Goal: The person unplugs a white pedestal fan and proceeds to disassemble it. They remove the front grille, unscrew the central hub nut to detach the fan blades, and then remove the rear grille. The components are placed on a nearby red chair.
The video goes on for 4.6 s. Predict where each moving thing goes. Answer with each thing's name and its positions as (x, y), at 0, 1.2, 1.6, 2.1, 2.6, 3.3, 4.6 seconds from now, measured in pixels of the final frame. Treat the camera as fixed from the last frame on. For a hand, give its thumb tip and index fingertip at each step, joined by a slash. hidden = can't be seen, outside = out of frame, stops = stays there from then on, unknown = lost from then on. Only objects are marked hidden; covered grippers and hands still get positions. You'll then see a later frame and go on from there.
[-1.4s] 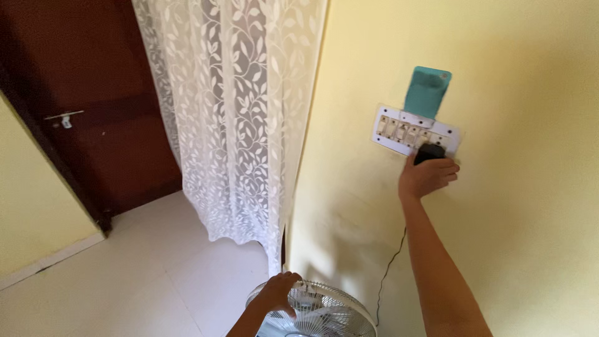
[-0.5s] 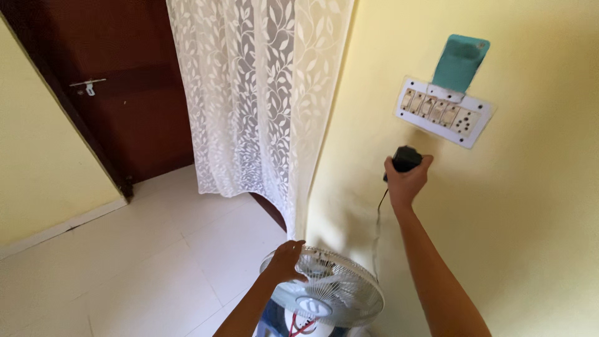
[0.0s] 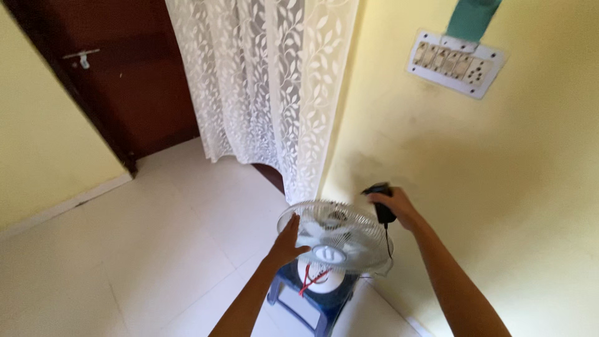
white pedestal fan: (330, 249) (307, 255) (307, 261) (295, 273) (246, 323) outside outside
black power adapter: (383, 202) (339, 209) (328, 209) (310, 213) (247, 245) outside hidden
blue plastic stool: (314, 295) (314, 295) (294, 285) (297, 302) outside outside outside
left hand: (311, 248)/(299, 213) (261, 269)/(283, 277) (270, 268)/(292, 270) (257, 285)/(284, 283) (202, 318)/(244, 303) outside outside
right hand: (370, 197)/(372, 200) (336, 209)/(324, 206) (321, 209)/(318, 207) (301, 219)/(298, 219) (227, 265)/(228, 253) outside unknown

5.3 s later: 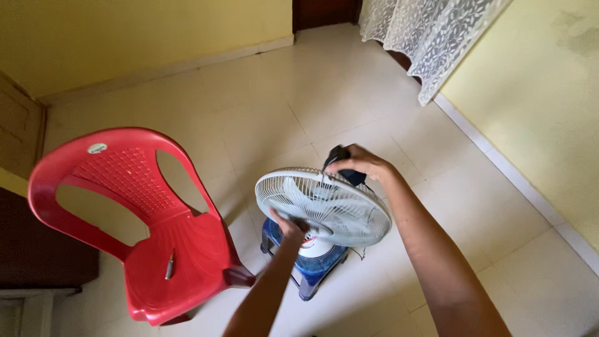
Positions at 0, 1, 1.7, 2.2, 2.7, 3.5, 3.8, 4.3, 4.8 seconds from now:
white pedestal fan: (316, 219) (319, 216) (320, 203) (314, 208) (305, 210) (307, 203) stops
black power adapter: (345, 166) (368, 211) (372, 196) (357, 221) (358, 226) (344, 220) (351, 233) (291, 279) (265, 285)
blue plastic stool: (307, 260) (309, 257) (305, 250) (303, 252) (296, 253) (298, 244) stops
left hand: (274, 204)/(283, 203) (309, 203)/(293, 166) (296, 194)/(293, 154) (283, 194)/(287, 152) (288, 190)/(287, 151) (284, 185)/(281, 147) (294, 226)/(267, 182) (307, 293)/(297, 273) (278, 299)/(272, 291)
right hand: (329, 171)/(332, 169) (359, 204)/(374, 180) (363, 190)/(379, 174) (346, 213)/(377, 191) (345, 217)/(371, 199) (334, 213)/(356, 191) (338, 224)/(361, 220) (306, 274)/(303, 268) (313, 260)/(306, 260)

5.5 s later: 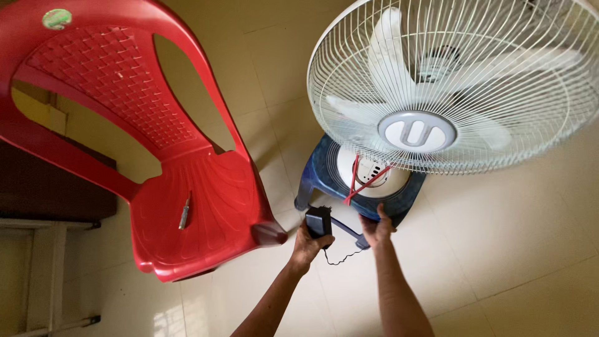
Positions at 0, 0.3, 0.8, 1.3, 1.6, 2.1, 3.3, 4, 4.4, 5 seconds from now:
white pedestal fan: (418, 114) (415, 123) (419, 120) (419, 120) (419, 120) (419, 120) (419, 120) (421, 136) (403, 145) (393, 141)
black power adapter: (318, 224) (325, 205) (342, 222) (422, 195) (414, 185) (417, 204) stops
blue plastic stool: (358, 198) (353, 206) (362, 209) (356, 214) (356, 210) (358, 226) stops
small tester screwdriver: (184, 213) (184, 213) (184, 213) (184, 213) (184, 213) (184, 213) (298, 266) outside (567, 98) (597, 29)
left hand: (334, 239)/(320, 221) (338, 214)/(321, 207) (347, 227)/(329, 221) (353, 218)/(329, 212) (342, 214)/(320, 197) (305, 239)/(298, 218) (321, 272)/(324, 263) (442, 132)/(373, 35) (459, 134)/(389, 25) (439, 88)/(363, 18)
right hand: (381, 201)/(374, 199) (382, 204)/(375, 207) (345, 238)/(353, 211) (410, 195)/(414, 200) (391, 191)/(415, 199) (394, 195)/(433, 198) (327, 254)/(315, 244) (582, 150)/(566, 142) (516, 128)/(531, 105) outside/(584, 39)

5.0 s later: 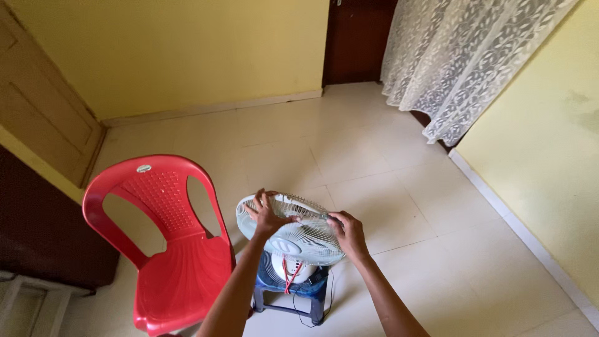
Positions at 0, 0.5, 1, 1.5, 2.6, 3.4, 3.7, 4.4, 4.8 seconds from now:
small tester screwdriver: (324, 216) (313, 211) (307, 206) stops
right hand: (330, 220)/(330, 215) (315, 213)/(316, 208) (310, 208)/(312, 203) (312, 209)/(312, 204) (312, 210)/(314, 209) (315, 213)/(313, 206) stops

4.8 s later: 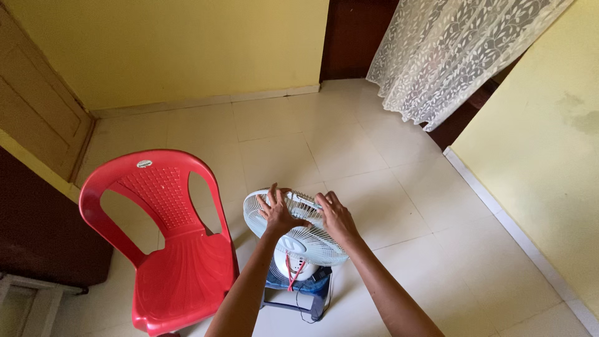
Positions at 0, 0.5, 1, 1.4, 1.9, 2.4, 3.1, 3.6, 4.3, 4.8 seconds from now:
white pedestal fan: (295, 240) (297, 239) (297, 239) (297, 239) (296, 239) (297, 239) (298, 239) (299, 238) (304, 234) (308, 229)
small tester screwdriver: (314, 205) (317, 205) (318, 204) (316, 203) (317, 204) (317, 204) (318, 205) (318, 203) (323, 197) (329, 198)
left hand: (310, 229)/(284, 189) (311, 229)/(282, 188) (311, 228)/(285, 188) (311, 228)/(283, 188) (311, 229)/(285, 188) (312, 228)/(283, 187) (313, 227)/(283, 186) (315, 226)/(285, 186) (317, 213)/(285, 184) (314, 213)/(282, 181)
right hand: (321, 210)/(322, 201) (320, 209)/(324, 202) (323, 209)/(323, 203) (321, 204)/(326, 200) (323, 205)/(325, 202) (322, 208)/(326, 203) (320, 208)/(325, 203) (322, 204)/(326, 201) (326, 201)/(325, 193) (332, 203)/(330, 192)

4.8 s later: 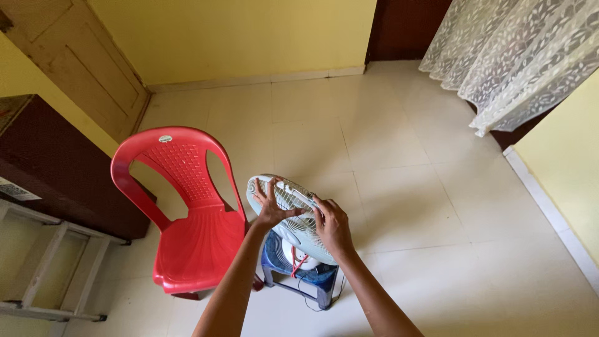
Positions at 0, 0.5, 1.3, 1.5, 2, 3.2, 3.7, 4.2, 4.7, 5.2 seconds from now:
small tester screwdriver: (313, 203) (311, 202) (309, 201) (310, 203) (308, 201) (308, 200) (307, 198) (310, 199) (325, 207) (326, 199)
left hand: (304, 215)/(277, 178) (306, 216)/(280, 178) (306, 215)/(279, 178) (307, 214)/(278, 177) (308, 215)/(279, 178) (312, 216)/(277, 185) (311, 216)/(276, 184) (310, 217)/(276, 184) (305, 220)/(277, 184) (281, 220)/(279, 187)
right hand: (315, 208)/(315, 197) (314, 208)/(312, 195) (311, 200)/(315, 199) (310, 206)/(315, 201) (310, 201)/(314, 200) (312, 202)/(314, 197) (311, 202)/(313, 197) (313, 204)/(316, 196) (322, 226)/(330, 210) (326, 222)/(332, 202)

